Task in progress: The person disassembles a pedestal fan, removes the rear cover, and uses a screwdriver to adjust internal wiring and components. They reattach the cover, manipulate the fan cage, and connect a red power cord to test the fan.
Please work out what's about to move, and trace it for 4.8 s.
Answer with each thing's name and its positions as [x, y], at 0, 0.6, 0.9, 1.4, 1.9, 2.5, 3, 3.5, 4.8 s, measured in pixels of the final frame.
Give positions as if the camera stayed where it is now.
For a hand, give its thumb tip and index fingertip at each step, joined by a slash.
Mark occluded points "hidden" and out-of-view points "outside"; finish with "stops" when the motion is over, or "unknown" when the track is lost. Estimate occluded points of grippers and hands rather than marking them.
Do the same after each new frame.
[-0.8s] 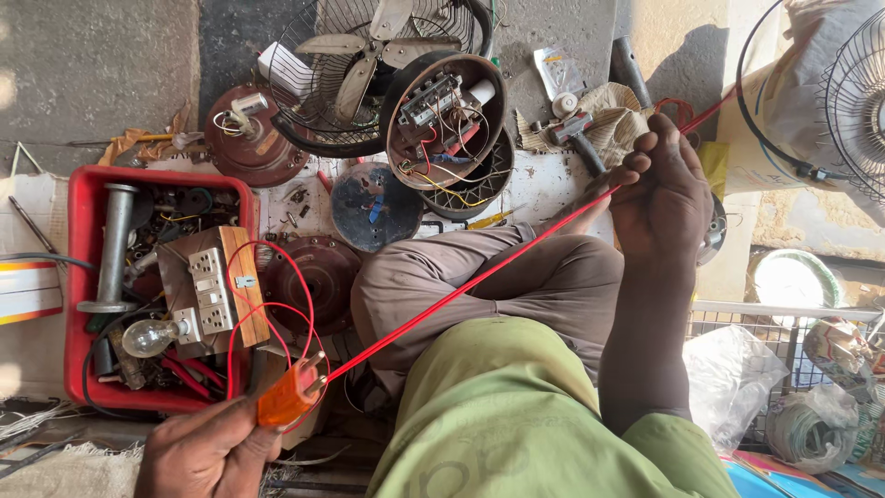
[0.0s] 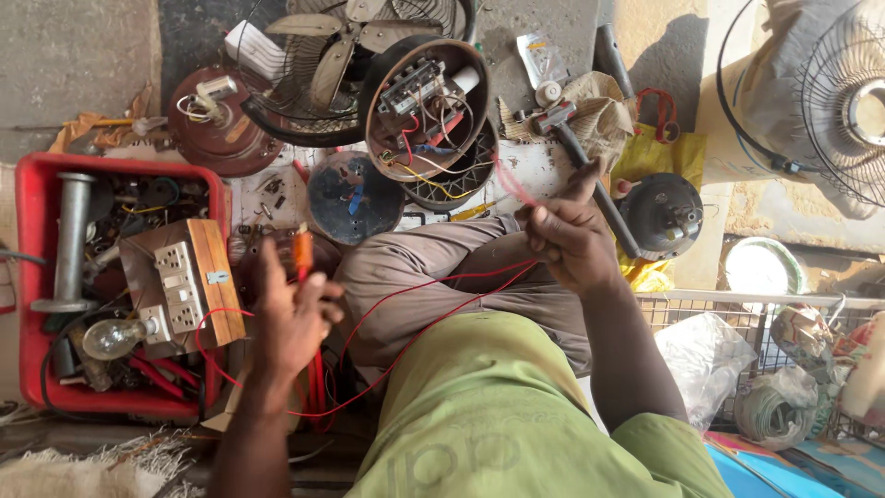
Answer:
red power cord with orange plug: [301, 255] [384, 217] [372, 215] [363, 218] [93, 281] [126, 275] [216, 373] [150, 240] [155, 241]
left hand: [318, 281]/[292, 250] [426, 246]/[427, 235] [412, 237]/[414, 228] [378, 235]/[386, 233] [119, 286]/[86, 282] [135, 266]/[130, 269] [165, 218]/[129, 214] [466, 241]/[475, 236] [434, 260]/[440, 264]
right hand: [541, 214]/[526, 221] [454, 254]/[441, 253] [457, 244]/[453, 243] [468, 247]/[465, 245] [542, 207]/[539, 213] [559, 204]/[552, 210] [544, 223]/[533, 215] [493, 253]/[488, 245] [513, 246]/[510, 239]

